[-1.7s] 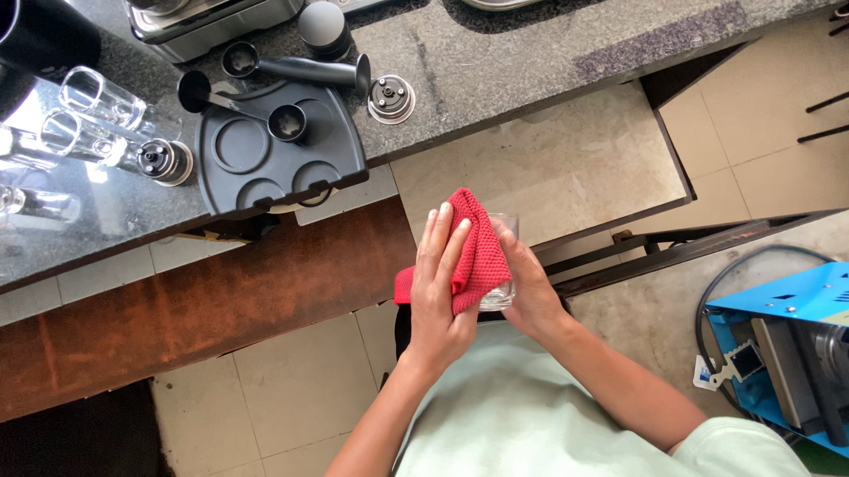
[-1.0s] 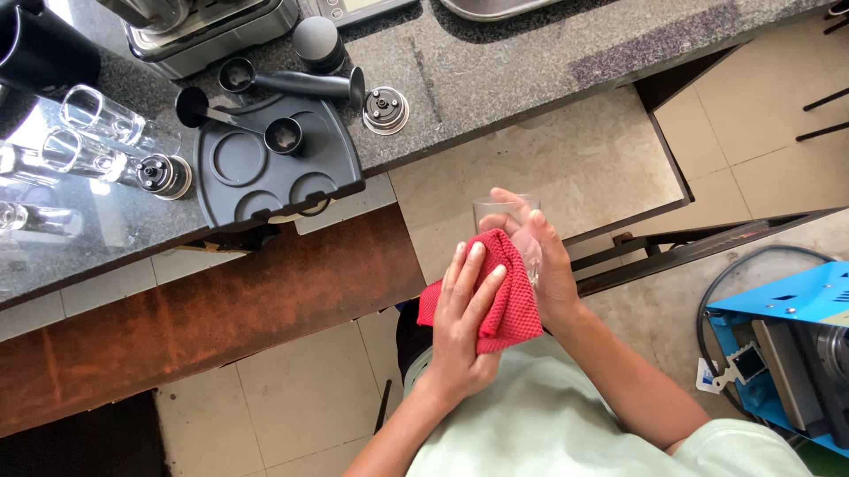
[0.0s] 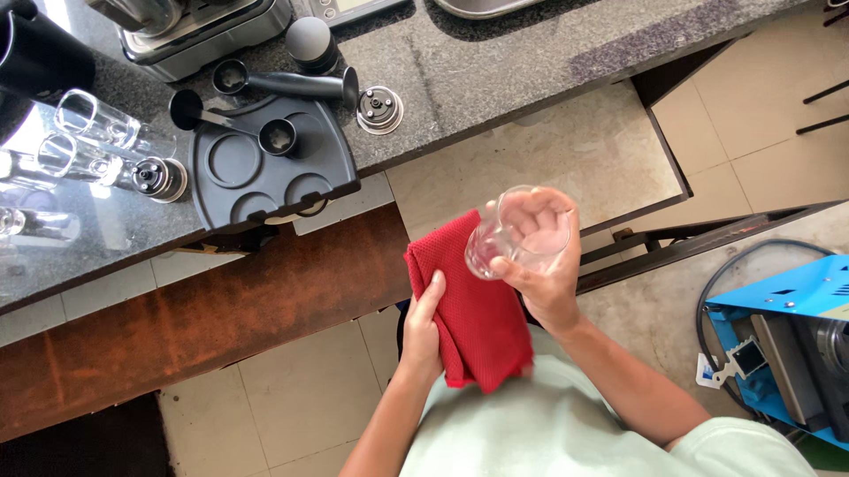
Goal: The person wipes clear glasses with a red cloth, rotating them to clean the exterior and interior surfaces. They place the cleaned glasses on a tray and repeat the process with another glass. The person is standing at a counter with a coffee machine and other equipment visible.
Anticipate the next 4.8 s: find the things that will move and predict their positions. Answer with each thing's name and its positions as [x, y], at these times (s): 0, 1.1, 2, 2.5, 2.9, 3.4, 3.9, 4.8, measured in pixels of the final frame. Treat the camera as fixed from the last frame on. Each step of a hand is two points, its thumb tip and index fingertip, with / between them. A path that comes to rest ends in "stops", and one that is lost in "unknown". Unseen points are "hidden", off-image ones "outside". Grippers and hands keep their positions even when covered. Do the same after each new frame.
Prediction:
clear drinking glass: [521, 235] [475, 266] [485, 242] [489, 237] [495, 252] [499, 238] [494, 238] [508, 239]
red cloth: [470, 307] [414, 276] [470, 293] [478, 292] [474, 287] [485, 300] [478, 290] [484, 286]
left hand: [436, 275]/[451, 255] [390, 274]/[402, 251] [492, 324]/[500, 276] [495, 320]/[503, 274] [479, 318]/[481, 266] [497, 335]/[512, 289] [494, 320]/[500, 274] [494, 317]/[498, 268]
right hand: [493, 265]/[530, 194] [459, 297]/[473, 216] [508, 232]/[474, 224] [517, 226]/[477, 221] [509, 235]/[471, 220] [521, 223]/[484, 211] [516, 225]/[476, 228] [525, 224]/[493, 218]

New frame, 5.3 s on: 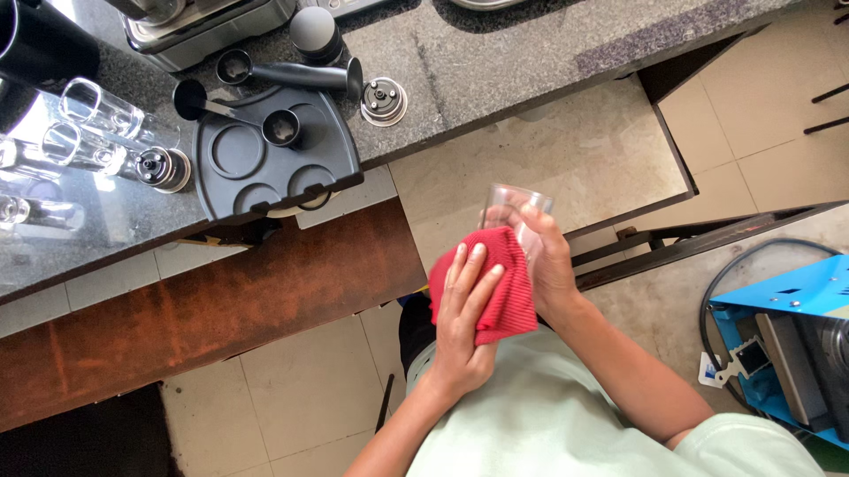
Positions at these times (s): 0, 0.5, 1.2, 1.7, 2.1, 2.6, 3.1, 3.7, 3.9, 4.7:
clear drinking glass: [515, 229] [496, 275] [479, 262] [495, 238] [487, 264] [492, 263] [497, 253] [481, 262] [500, 225] [478, 274]
red cloth: [488, 285] [439, 289] [448, 303] [464, 281] [451, 252] [459, 248] [466, 251] [450, 243] [468, 283] [435, 267]
left hand: [495, 314]/[498, 265] [407, 265]/[436, 253] [416, 272]/[443, 260] [472, 319]/[466, 263] [455, 293]/[446, 235] [473, 284]/[464, 229] [479, 288]/[477, 235] [458, 274]/[445, 222] [473, 290]/[458, 242] [413, 237]/[385, 215]
right hand: [531, 211]/[503, 193] [460, 303]/[502, 230] [447, 294]/[476, 215] [504, 229]/[473, 203] [505, 231]/[460, 223] [507, 230]/[465, 218] [508, 230]/[479, 212] [487, 240]/[462, 217] [499, 218]/[497, 185] [488, 263]/[456, 241]

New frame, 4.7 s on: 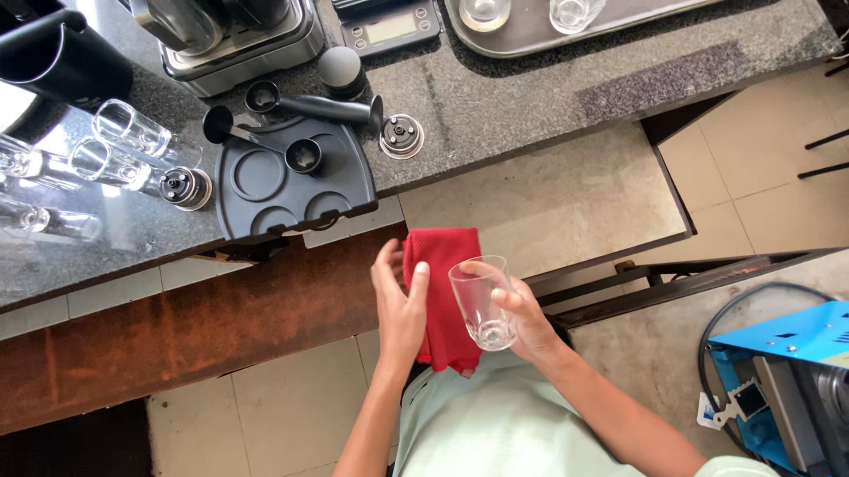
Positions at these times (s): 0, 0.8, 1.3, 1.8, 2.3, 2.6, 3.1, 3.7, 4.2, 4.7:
clear drinking glass: [484, 303] [440, 294] [440, 304] [443, 313] [460, 299] [447, 306] [455, 318] [460, 326] [424, 290] [409, 288]
red cloth: [442, 294] [458, 263] [479, 298] [494, 321] [495, 328] [488, 329] [493, 335] [496, 339] [447, 298] [444, 303]
left hand: [422, 263]/[395, 240] [467, 309]/[432, 261] [464, 325]/[430, 267] [463, 344]/[446, 277] [475, 326]/[448, 278] [444, 304]/[436, 285] [451, 309]/[452, 296] [471, 334]/[455, 304] [411, 275]/[429, 256] [398, 280]/[410, 254]
right hand: [496, 293]/[463, 268] [473, 282]/[459, 260] [470, 292]/[458, 275] [480, 329]/[459, 309] [483, 279]/[472, 280] [476, 312]/[467, 299] [479, 307]/[469, 298] [477, 305]/[469, 302] [447, 332]/[435, 285] [440, 342]/[429, 290]

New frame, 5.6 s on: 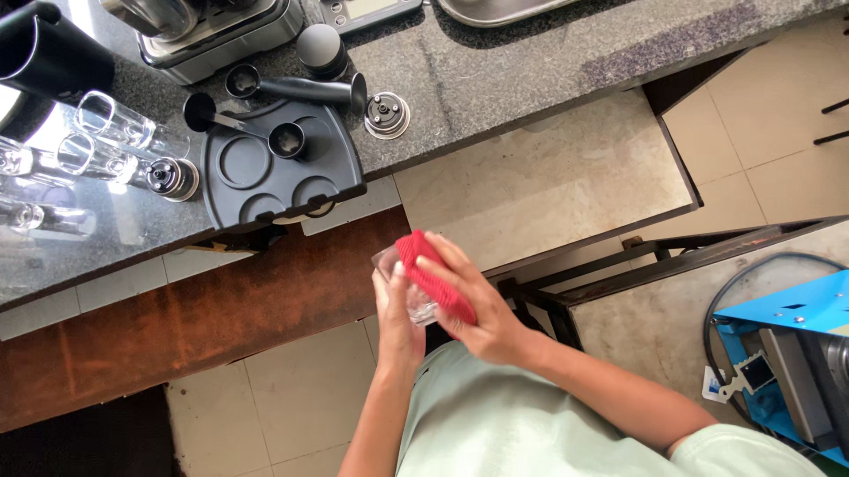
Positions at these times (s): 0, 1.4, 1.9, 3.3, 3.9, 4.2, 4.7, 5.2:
clear drinking glass: [406, 282] [383, 265] [417, 276] [392, 273] [373, 265] [368, 270] [421, 287] [414, 288]
red cloth: [435, 276] [430, 305] [449, 280] [447, 287] [431, 295] [433, 302] [451, 268] [448, 279]
left hand: [397, 266]/[397, 248] [344, 256]/[387, 246] [414, 271]/[419, 244] [379, 270]/[382, 239] [331, 261]/[385, 247] [326, 265]/[369, 250] [400, 270]/[425, 254] [394, 272]/[416, 253]
right hand: [432, 310]/[419, 260] [441, 336]/[413, 303] [451, 297]/[444, 247] [440, 285]/[422, 245] [434, 328]/[416, 290] [443, 329]/[421, 290] [443, 281]/[431, 232] [442, 285]/[428, 241]

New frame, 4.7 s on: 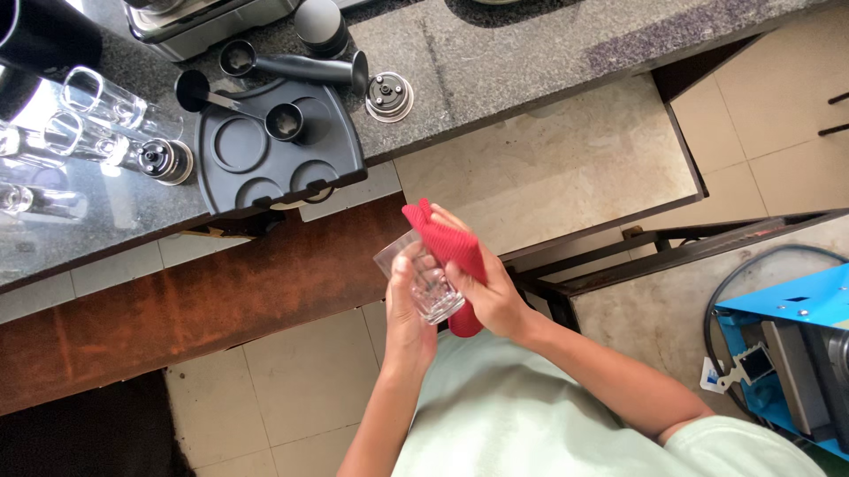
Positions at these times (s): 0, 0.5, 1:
red cloth: [451, 257] [448, 268] [449, 278]
right hand: [443, 270]/[431, 221] [442, 275]/[428, 230] [443, 289]/[431, 241]

